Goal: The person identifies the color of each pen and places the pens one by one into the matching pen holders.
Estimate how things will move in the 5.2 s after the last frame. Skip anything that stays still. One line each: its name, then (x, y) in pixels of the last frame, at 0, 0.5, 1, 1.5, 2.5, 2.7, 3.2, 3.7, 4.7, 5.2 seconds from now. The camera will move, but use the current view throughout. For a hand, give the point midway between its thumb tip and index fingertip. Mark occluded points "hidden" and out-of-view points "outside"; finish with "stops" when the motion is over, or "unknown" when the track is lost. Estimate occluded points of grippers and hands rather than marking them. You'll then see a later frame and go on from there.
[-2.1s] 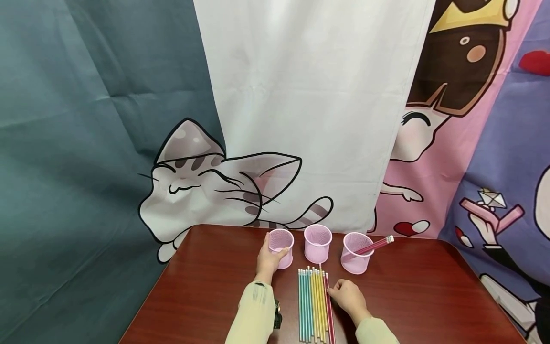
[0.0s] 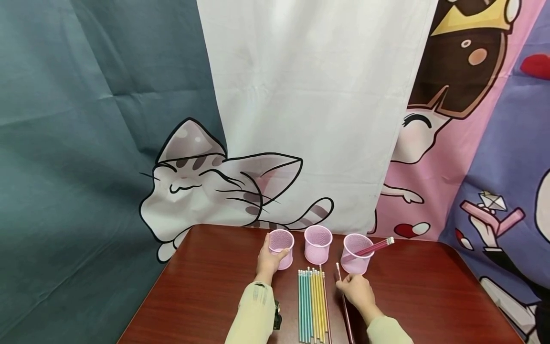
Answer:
red pencil: (345, 303) (347, 295) (349, 281) (352, 268) (363, 236) (366, 232) (366, 239) (367, 247) stops
right hand: (343, 289) (344, 279) (347, 267) (352, 253) (369, 221) (375, 216) (378, 225) (381, 235) (383, 251) (357, 277)

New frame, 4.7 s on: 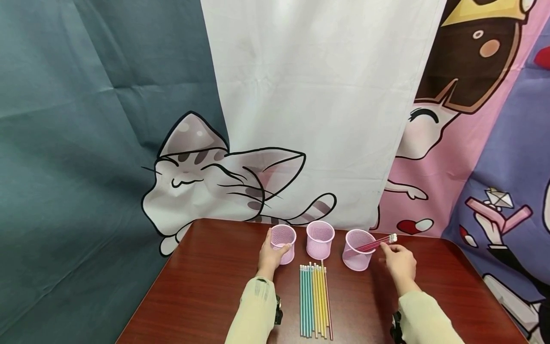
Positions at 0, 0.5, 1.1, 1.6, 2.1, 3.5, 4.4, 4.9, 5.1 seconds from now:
red pencil: (328, 303) (328, 303) (328, 303) (328, 303) (330, 304) (342, 302) (347, 283) (349, 269) (351, 263)
right hand: (386, 248) (359, 273) (333, 289) (330, 292) (331, 293) (338, 291) (343, 271) (345, 258) (348, 253)

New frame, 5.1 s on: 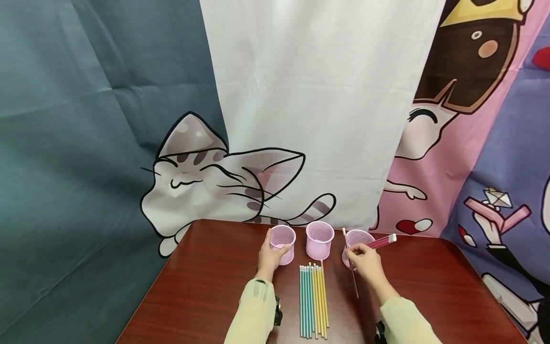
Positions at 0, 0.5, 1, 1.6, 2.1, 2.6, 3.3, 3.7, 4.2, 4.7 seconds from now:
red pencil: (351, 263) (355, 247) (359, 232) (368, 222) (371, 235) (370, 244) (372, 243) (372, 243) (372, 243) hidden
right hand: (347, 253) (356, 237) (364, 222) (377, 213) (383, 224) (380, 244) (375, 260) (351, 266) (331, 280) (329, 284)

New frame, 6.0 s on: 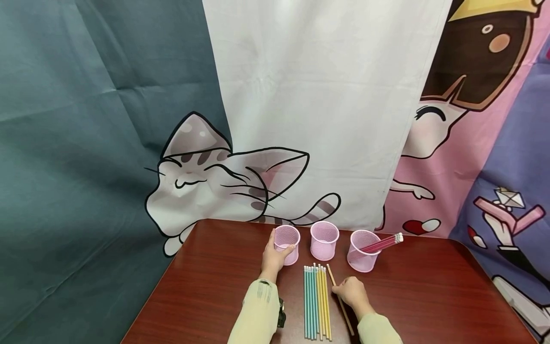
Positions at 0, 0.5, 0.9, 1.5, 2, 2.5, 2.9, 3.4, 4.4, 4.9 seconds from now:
yellow pencil: (340, 300) (341, 299) (343, 295) (345, 277) (344, 269) (341, 252) (341, 236) (341, 224) (334, 232) (334, 238)
right hand: (338, 295) (338, 294) (342, 289) (344, 271) (341, 261) (340, 245) (340, 230) (340, 220) (336, 232) (336, 236)

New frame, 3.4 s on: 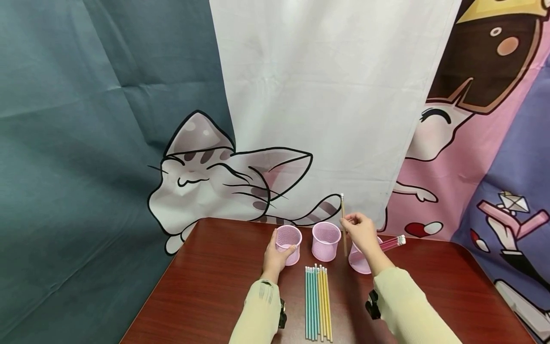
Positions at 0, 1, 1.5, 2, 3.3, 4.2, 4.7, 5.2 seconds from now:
yellow pencil: (344, 226) (337, 234) (336, 239) (339, 242) (338, 236) stops
right hand: (343, 221) (338, 233) (338, 237) (343, 243) (342, 251) (331, 287) (333, 289) (334, 292)

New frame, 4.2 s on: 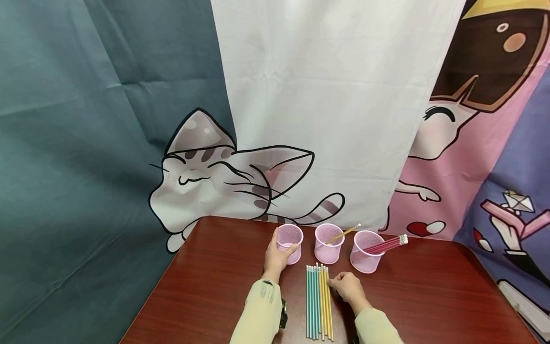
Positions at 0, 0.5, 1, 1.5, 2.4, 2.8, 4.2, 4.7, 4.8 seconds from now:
yellow pencil: (330, 304) (332, 305) (337, 307) (338, 308) (339, 307) (338, 307) (344, 291) (342, 283) (342, 280)
right hand: (332, 286) (334, 289) (335, 292) (337, 293) (335, 292) (336, 291) (335, 273) (335, 265) (335, 263)

